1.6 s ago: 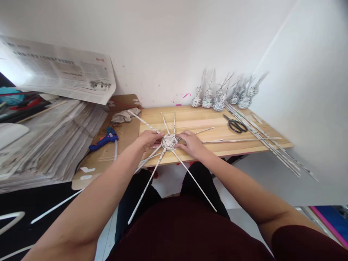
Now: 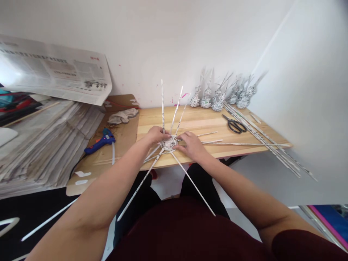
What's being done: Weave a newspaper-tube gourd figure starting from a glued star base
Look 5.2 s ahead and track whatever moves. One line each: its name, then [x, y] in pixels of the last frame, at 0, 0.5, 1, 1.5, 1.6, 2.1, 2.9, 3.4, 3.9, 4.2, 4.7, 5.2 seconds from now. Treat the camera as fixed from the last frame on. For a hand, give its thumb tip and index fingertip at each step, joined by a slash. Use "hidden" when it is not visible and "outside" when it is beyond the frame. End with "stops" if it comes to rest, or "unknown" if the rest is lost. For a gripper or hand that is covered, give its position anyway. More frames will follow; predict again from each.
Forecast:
woven newspaper-tube base with spokes: [170, 144] [169, 143] [169, 143] [169, 143] [169, 143] [169, 143] [169, 143] [169, 143] [170, 144] [169, 145] [163, 142] [162, 140]
left hand: [171, 138]/[170, 137] [168, 133]/[166, 137] [167, 140]/[163, 140] [164, 141]/[163, 138] [164, 141]/[162, 138] [165, 141]/[163, 141] [169, 136]/[168, 137] [171, 136]/[170, 136] [176, 138]/[174, 136] [173, 137]/[172, 136] [163, 133]/[164, 133] [161, 130]/[161, 129]
right hand: [173, 147]/[177, 140] [173, 147]/[176, 138] [173, 147]/[176, 138] [172, 146]/[175, 138] [172, 146]/[175, 138] [172, 146]/[176, 137] [173, 146]/[176, 136] [173, 146]/[175, 137] [172, 146]/[175, 138] [172, 147]/[173, 137] [176, 146]/[173, 144] [170, 141]/[169, 142]

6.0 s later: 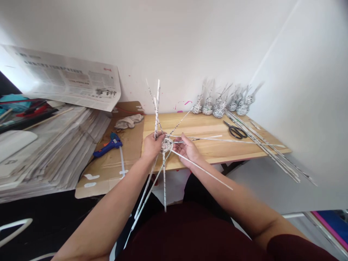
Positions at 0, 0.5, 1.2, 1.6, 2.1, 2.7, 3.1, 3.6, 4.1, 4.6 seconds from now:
right hand: [180, 133]/[178, 138] [177, 145]/[175, 143] [169, 141]/[173, 150] [171, 152]/[173, 155] [166, 150]/[166, 154] [167, 137]/[167, 140] [167, 137]/[167, 141] [170, 136]/[169, 139] stops

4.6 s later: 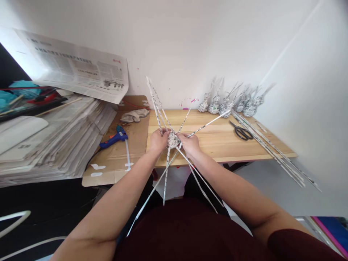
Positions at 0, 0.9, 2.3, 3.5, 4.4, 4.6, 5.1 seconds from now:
woven newspaper-tube base with spokes: [173, 140] [175, 138] [177, 137] [196, 124] [201, 128] [204, 127] [210, 127]
left hand: [168, 132]/[169, 131] [178, 140]/[174, 138] [172, 148]/[171, 143] [191, 137]/[187, 137] [190, 138]/[197, 138] [193, 131]/[195, 135] [200, 129]/[201, 130]
right hand: [176, 133]/[175, 136] [181, 130]/[179, 133] [182, 130]/[180, 133] [199, 114]/[197, 118] [205, 121]/[202, 125] [207, 122]/[205, 125] [212, 123]/[212, 126]

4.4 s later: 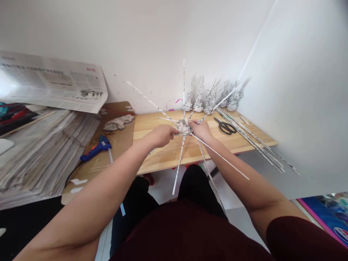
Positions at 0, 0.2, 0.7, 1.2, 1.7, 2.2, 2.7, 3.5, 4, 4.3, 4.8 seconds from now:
woven newspaper-tube base with spokes: [184, 128] [187, 127] [192, 127] [176, 135] [176, 134] [173, 134] [174, 134] [175, 138] [175, 141] stops
left hand: [173, 139]/[180, 139] [175, 133]/[178, 136] [181, 130]/[183, 131] [166, 137]/[169, 136] [169, 144]/[162, 148] [173, 140]/[170, 141] [166, 144]/[161, 138] [175, 133]/[177, 131] [176, 135]/[177, 132] stops
right hand: [187, 121]/[186, 124] [190, 121]/[188, 125] [195, 122]/[195, 124] [181, 130]/[181, 131] [180, 129]/[178, 130] [178, 129]/[176, 131] [178, 128]/[176, 130] [177, 129]/[174, 132] [177, 134]/[177, 137] [177, 134]/[179, 141] [178, 137]/[177, 135]

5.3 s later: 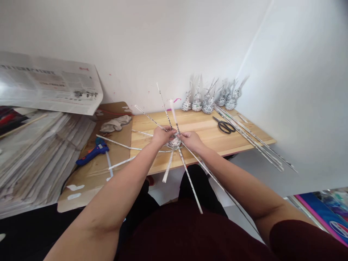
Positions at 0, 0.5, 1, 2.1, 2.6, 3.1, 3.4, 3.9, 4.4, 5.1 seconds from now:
left hand: [177, 132]/[174, 133] [172, 130]/[171, 130] [174, 133]/[173, 132] [171, 131]/[171, 129] [175, 133]/[174, 131] [175, 134]/[174, 131] [163, 128]/[164, 127] [177, 136]/[175, 134] [179, 135]/[176, 132] [175, 131]/[174, 131]

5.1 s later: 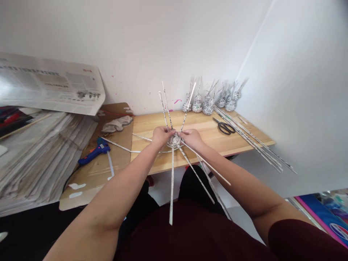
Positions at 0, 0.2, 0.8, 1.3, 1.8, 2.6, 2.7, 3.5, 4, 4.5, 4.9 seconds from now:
left hand: [176, 132]/[175, 132] [179, 133]/[176, 132] [175, 130]/[176, 127] [177, 132]/[180, 134] [174, 125]/[180, 130] [177, 135]/[180, 126] [176, 135]/[180, 127] [174, 132]/[176, 129] stops

